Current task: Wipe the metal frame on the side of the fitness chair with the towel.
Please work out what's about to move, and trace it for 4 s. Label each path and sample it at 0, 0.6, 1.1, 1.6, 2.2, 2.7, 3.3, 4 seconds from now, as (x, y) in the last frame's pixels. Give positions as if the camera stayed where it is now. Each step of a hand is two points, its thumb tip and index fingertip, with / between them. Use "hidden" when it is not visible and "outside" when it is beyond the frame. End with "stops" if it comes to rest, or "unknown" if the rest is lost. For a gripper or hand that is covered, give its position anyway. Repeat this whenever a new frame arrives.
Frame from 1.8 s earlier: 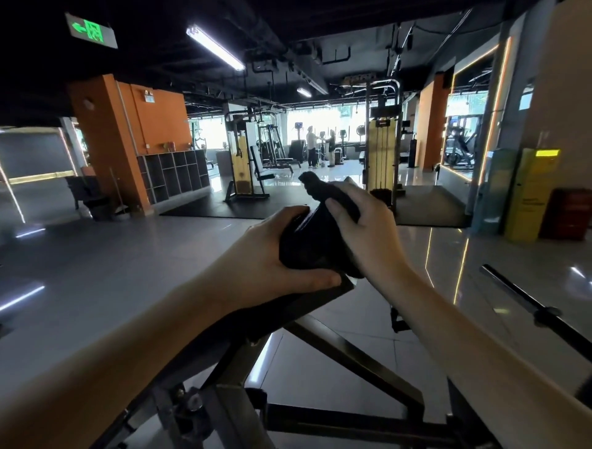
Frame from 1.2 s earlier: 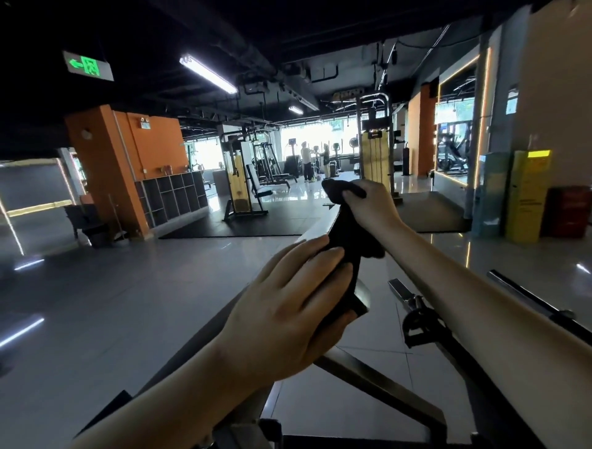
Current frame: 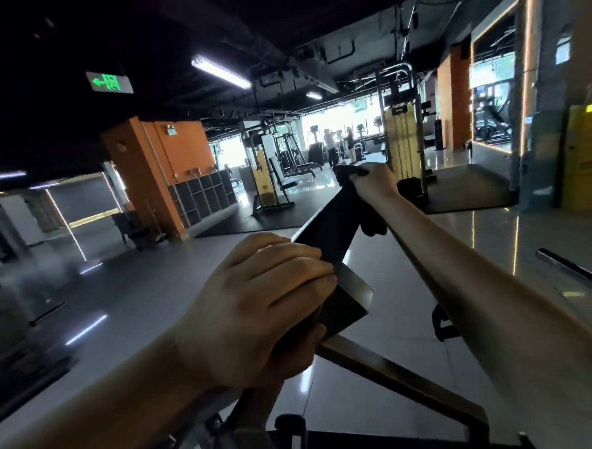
dark brown towel: (363, 202) (345, 264) (108, 383) outside outside outside outside (85, 257)
right hand: (352, 177)/(353, 172) (321, 242)/(306, 219) (42, 333)/outside outside outside outside outside (97, 245)/(97, 240)

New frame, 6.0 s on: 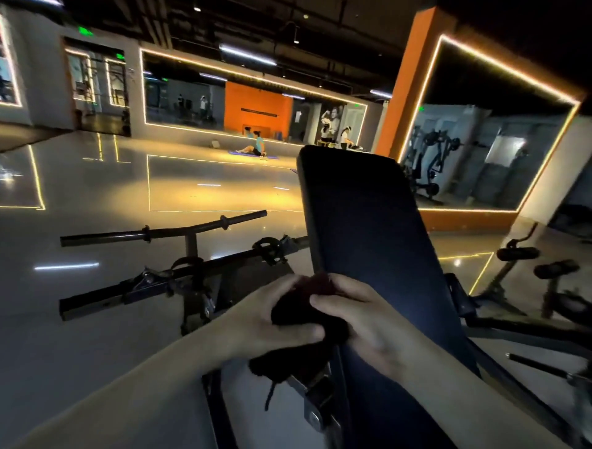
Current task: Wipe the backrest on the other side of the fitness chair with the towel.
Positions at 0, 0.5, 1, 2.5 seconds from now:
dark brown towel: (296, 324) (273, 222) (299, 151) (298, 154)
right hand: (311, 296)/(298, 289) (299, 203)/(298, 199) (314, 187)/(326, 170) (318, 187)/(326, 170)

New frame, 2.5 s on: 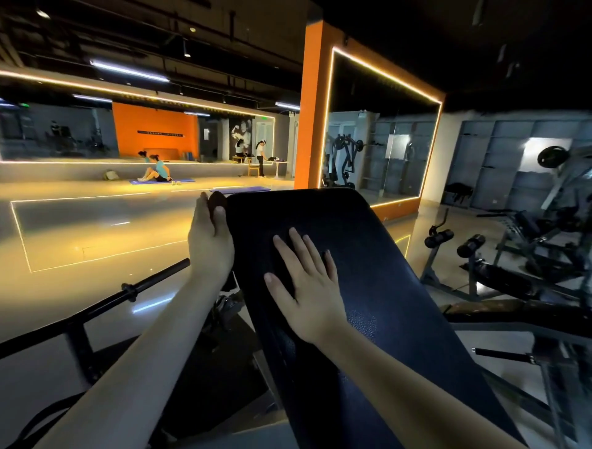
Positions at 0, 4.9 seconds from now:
dark brown towel: (220, 211) (240, 242)
left hand: (221, 205)/(210, 195) (249, 233)/(230, 209)

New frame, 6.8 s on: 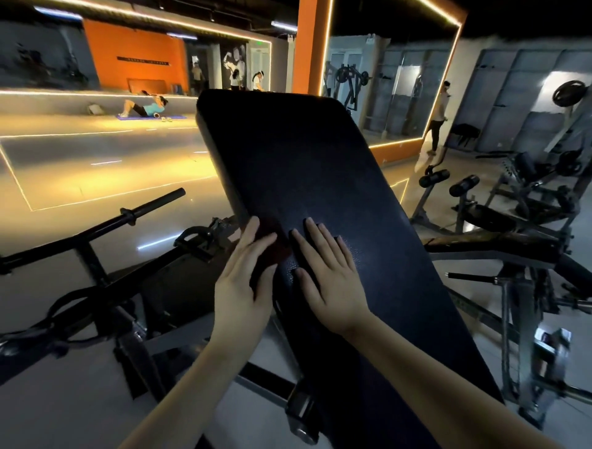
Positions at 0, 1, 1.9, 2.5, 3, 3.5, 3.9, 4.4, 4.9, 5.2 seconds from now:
dark brown towel: (268, 250) (234, 160) (233, 159) (247, 217) (259, 242) (260, 324) (261, 261) (301, 354) (227, 219) (283, 340)
left hand: (270, 263)/(273, 233) (244, 150)/(223, 130) (232, 155)/(204, 135) (251, 209)/(231, 192) (268, 238)/(243, 212) (231, 287)/(236, 279) (274, 259)/(242, 238) (315, 357)/(282, 326) (242, 217)/(225, 211) (298, 343)/(273, 316)
right hand: (301, 266)/(298, 229) (302, 265)/(297, 231) (301, 266)/(298, 231) (303, 265)/(300, 230) (304, 266)/(299, 232) (334, 333)/(326, 294) (334, 333)/(325, 294) (334, 329)/(330, 290) (336, 335)/(326, 294) (334, 338)/(325, 295)

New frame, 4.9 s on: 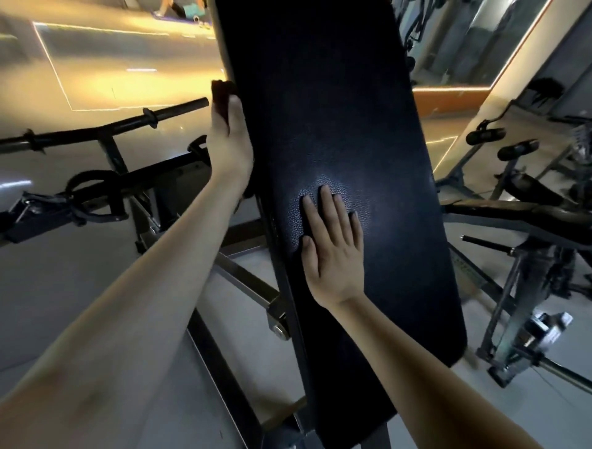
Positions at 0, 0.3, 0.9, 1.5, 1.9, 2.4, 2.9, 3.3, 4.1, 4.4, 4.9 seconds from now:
dark brown towel: (222, 102) (257, 228) (244, 138) (257, 191) (256, 180) (239, 139) (276, 285) (250, 166) (250, 192) (243, 147) (276, 263)
left hand: (235, 98)/(223, 95) (269, 232)/(253, 207) (254, 139)/(229, 125) (269, 184)/(236, 171) (269, 179)/(242, 160) (247, 136)/(232, 131) (289, 289)/(266, 254) (255, 166)/(232, 149) (255, 192)/(237, 176) (253, 143)/(236, 120) (285, 261)/(263, 225)

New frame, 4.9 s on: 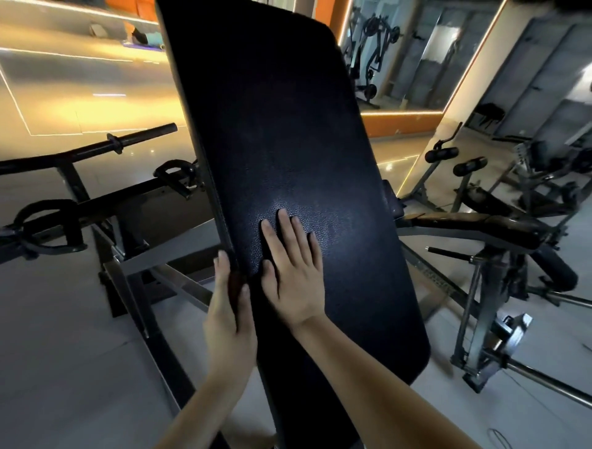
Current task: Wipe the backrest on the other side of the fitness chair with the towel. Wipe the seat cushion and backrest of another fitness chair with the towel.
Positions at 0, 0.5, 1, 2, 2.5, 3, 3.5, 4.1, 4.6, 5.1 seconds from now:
dark brown towel: (236, 287) (190, 167) (235, 308) (266, 352) (273, 362) (244, 386) outside hidden hidden hidden
left hand: (245, 285)/(221, 250) (199, 162)/(188, 157) (245, 309)/(228, 278) (281, 360)/(278, 313) (282, 362)/(268, 318) (256, 372)/(254, 346) outside unknown
right hand: (268, 257)/(269, 220) (267, 262)/(267, 222) (268, 259)/(268, 220) (270, 257)/(271, 219) (270, 256)/(271, 219) (278, 301)/(271, 260) outside unknown

